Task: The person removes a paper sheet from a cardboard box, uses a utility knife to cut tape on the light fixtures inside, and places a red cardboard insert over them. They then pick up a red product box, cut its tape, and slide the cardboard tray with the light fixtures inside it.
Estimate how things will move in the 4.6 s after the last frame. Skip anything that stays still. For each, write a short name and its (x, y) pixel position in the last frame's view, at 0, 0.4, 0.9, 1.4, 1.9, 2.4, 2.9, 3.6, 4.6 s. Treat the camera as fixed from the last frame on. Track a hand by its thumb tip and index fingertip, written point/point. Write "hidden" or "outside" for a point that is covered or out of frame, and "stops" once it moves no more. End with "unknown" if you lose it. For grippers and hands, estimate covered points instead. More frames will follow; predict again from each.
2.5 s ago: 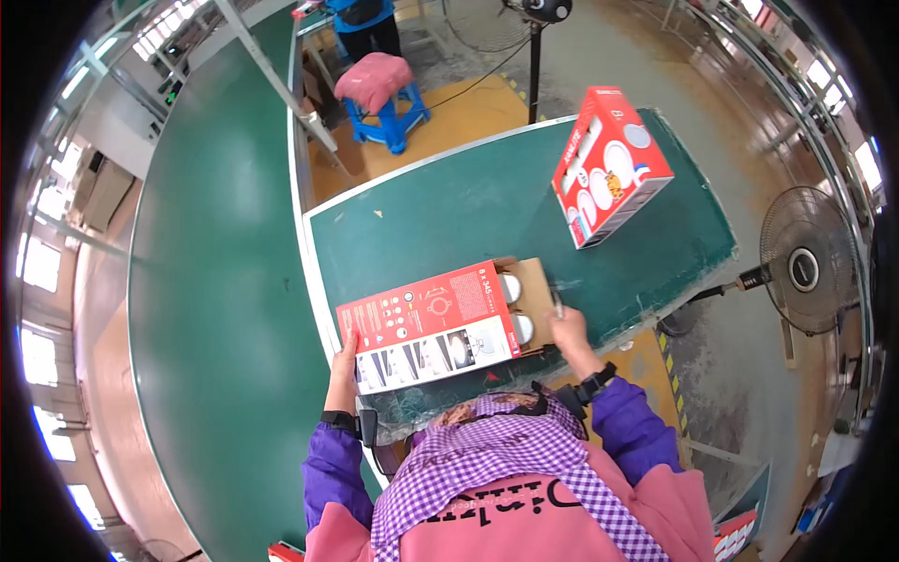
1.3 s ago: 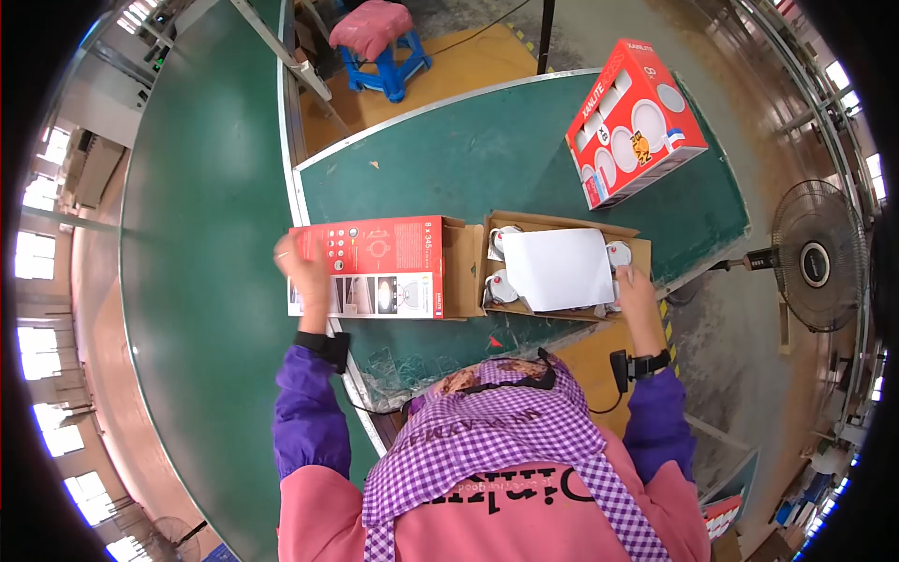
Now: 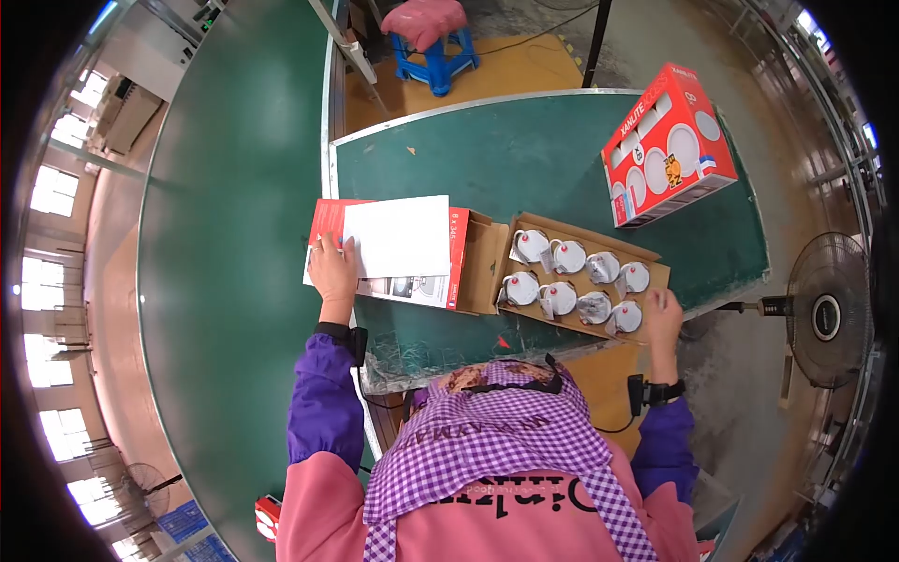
opened red product box: (393, 259) (393, 259) (393, 259) (393, 259) (393, 259) (393, 259) (339, 291) (367, 169) (367, 169)
cardboard tray of light fixtures: (580, 278) (583, 280) (600, 289) (496, 266) (393, 253) (351, 246) (345, 245) (414, 262) (414, 262)
small utility knife: hidden (666, 301) (694, 317) (640, 244) (523, 218) (464, 244) (453, 277) (499, 167) hidden
left hand: (344, 237)/(330, 234) (516, 270)/(499, 262) (517, 272)/(508, 270) (392, 285)/(385, 292) (306, 264)/(303, 266) (277, 231)/(275, 234) (260, 236)/(287, 247) (353, 338)/(361, 340) (277, 285)/(275, 261)
right hand: (648, 291)/(654, 288) (650, 302)/(656, 303) (678, 317)/(681, 316) (621, 248)/(633, 253) (506, 231)/(516, 233) (444, 254)/(450, 259) (427, 290)/(435, 286) (475, 154)/(478, 170) (484, 242)/(485, 238)

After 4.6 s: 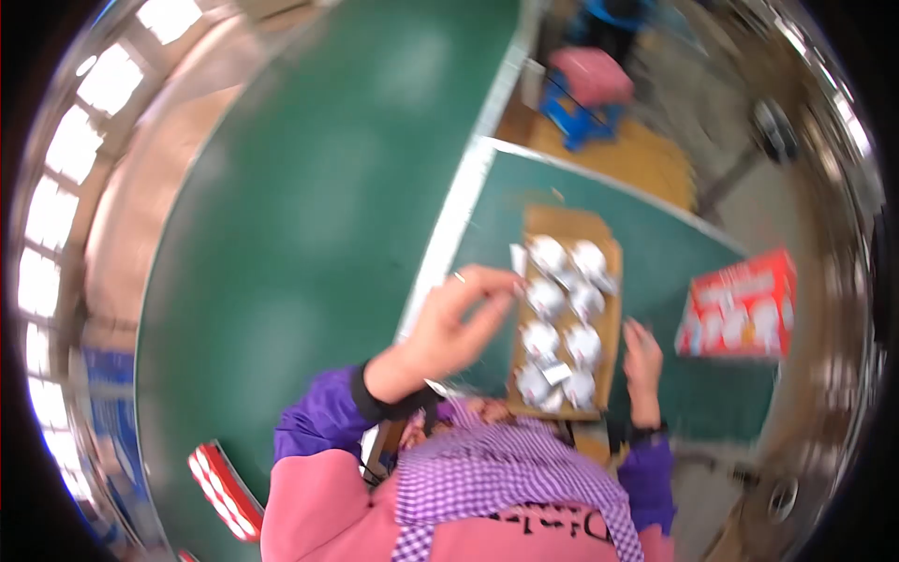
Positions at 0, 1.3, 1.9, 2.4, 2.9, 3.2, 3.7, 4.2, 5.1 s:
small utility knife: hidden (693, 344) (693, 346) (691, 346) (698, 361) (691, 358) (695, 357) (663, 336) (626, 252)
left hand: (508, 310)/(513, 287) outside (800, 446)/(824, 427) unknown
right hand: (629, 329)/(627, 324) (670, 340)/(667, 331) (671, 339)/(669, 331) (671, 342)/(667, 334) (678, 352)/(673, 345) (671, 349)/(666, 342) (674, 355)/(669, 348) (650, 327)/(647, 323) (620, 250)/(618, 246)

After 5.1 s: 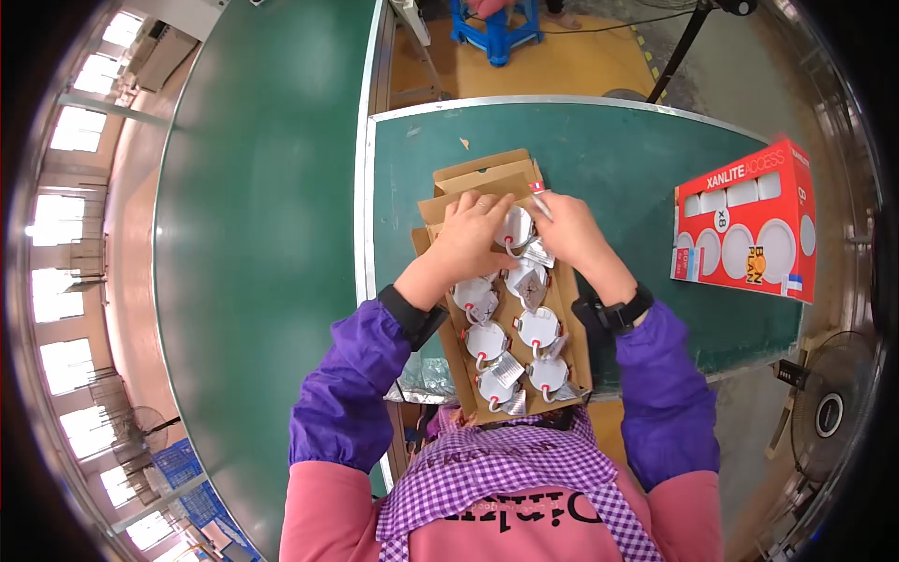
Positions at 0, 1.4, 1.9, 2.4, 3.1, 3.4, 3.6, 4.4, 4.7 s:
small utility knife: (542, 208) (548, 241) (551, 247) (555, 228) (532, 257) (503, 244) (512, 250) (530, 249) (531, 269)
left hand: (509, 264)/(512, 195) (522, 260)/(511, 201) (499, 256)/(485, 197) (463, 269)/(449, 210) (460, 286)/(445, 244) (473, 313)/(463, 273) (476, 310)/(462, 268) (455, 279)/(448, 262) (477, 319)/(467, 266)
right hand: (532, 210)/(530, 203) (551, 243)/(541, 224) (551, 249)/(541, 222) (546, 234)/(541, 217) (525, 259)/(527, 252) (498, 253)/(488, 240) (508, 259)/(504, 252) (516, 260)/(510, 258) (518, 276)/(514, 268)

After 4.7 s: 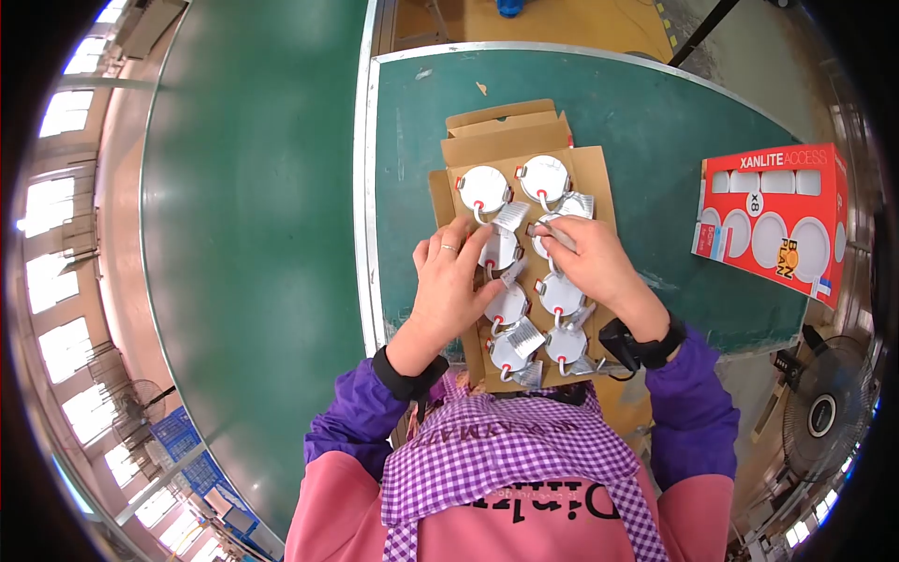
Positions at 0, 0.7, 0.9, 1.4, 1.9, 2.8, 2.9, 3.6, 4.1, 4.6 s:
small utility knife: (559, 236) (537, 234) (570, 219) (605, 233) (603, 214) (591, 202) (591, 201) (607, 261) (553, 281) (536, 267)
left hand: (494, 287)/(487, 228) (493, 284)/(481, 237) (495, 286)/(482, 240) (530, 283)/(536, 253) (547, 279)/(554, 250) (542, 264)/(552, 244) (542, 263)/(552, 246) (519, 326)/(509, 283) (495, 339)/(492, 288) (492, 341)/(493, 292)
right hand: (544, 243)/(539, 233) (524, 241)/(522, 228) (553, 218)/(551, 205) (584, 233)/(583, 227) (579, 223)/(582, 234) (561, 216)/(567, 215) (562, 216)/(566, 216) (585, 272)/(583, 273) (531, 297)/(527, 294) (513, 282)/(516, 282)

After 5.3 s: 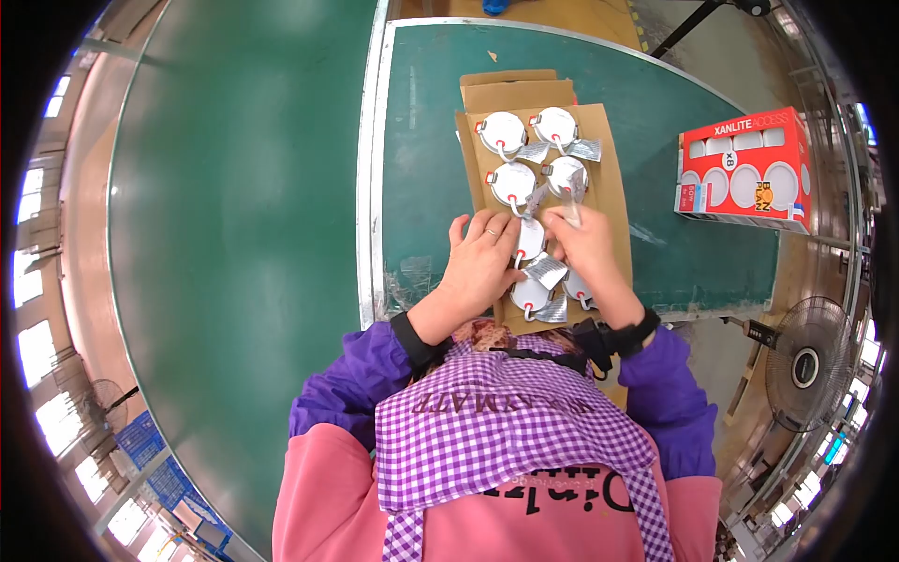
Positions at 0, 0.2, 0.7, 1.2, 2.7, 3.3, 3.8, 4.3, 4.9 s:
small utility knife: (572, 209) (596, 255) (567, 247) (550, 248) (565, 273) (580, 302) (593, 326) (624, 275) (611, 265)
left hand: (515, 277)/(518, 223) (517, 281)/(515, 230) (519, 324)/(521, 284) (520, 311)/(518, 279) (535, 324)/(538, 271) (533, 320)/(533, 272) (531, 321)/(535, 273) (582, 316)/(593, 263) (595, 314)/(603, 265)
right hand: (545, 220)/(544, 225) (579, 257)/(577, 264) (556, 267)/(547, 267) (537, 273)/(539, 273) (570, 294)/(568, 299) (580, 323)/(561, 296) (588, 327)/(585, 308) (623, 276)/(619, 271) (611, 271)/(615, 271)

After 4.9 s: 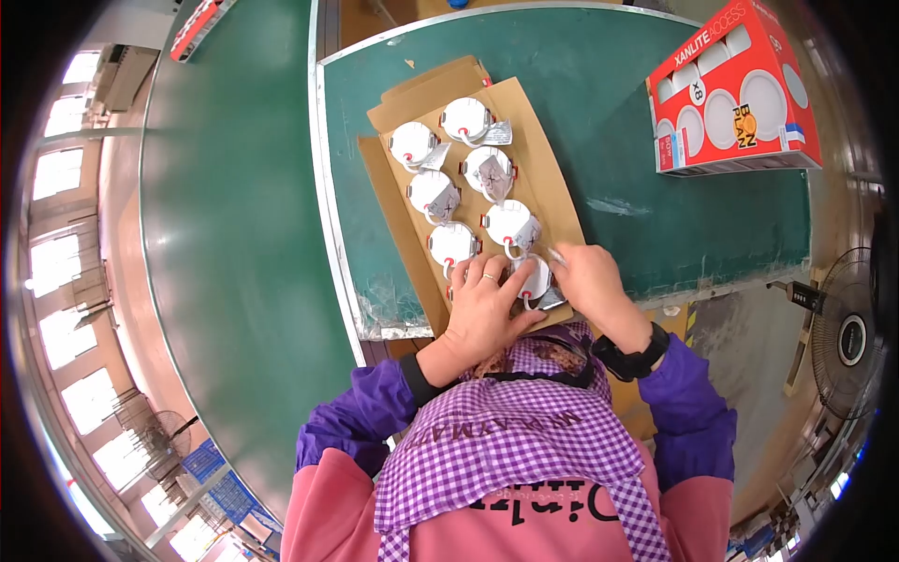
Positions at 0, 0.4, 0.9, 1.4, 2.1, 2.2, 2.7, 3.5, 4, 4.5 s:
opened red product box: (427, 87) (427, 87) (427, 87) (427, 87) (426, 94) (426, 94) (421, 99) (409, 103) stops
small utility knife: (558, 257) (578, 253) (604, 247) (631, 242) (597, 224) (593, 226) (597, 268) (595, 266) (599, 270) (596, 262)
left hand: (537, 317)/(532, 263) (544, 309)/(539, 256) (542, 308)/(537, 255) (462, 290)/(455, 265) (429, 271)/(415, 254) (440, 276)/(421, 257) (473, 302)/(423, 257) (437, 290)/(383, 266) (494, 277)/(486, 276) (575, 189)/(549, 205)
right hand: (557, 264)/(564, 263) (564, 280)/(567, 276) (564, 287)/(561, 272) (615, 237)/(612, 237) (586, 224)/(576, 237) (582, 224)/(571, 237) (574, 224)/(564, 242) (572, 224)/(564, 244) (578, 225)/(567, 248) (575, 225)/(570, 238)

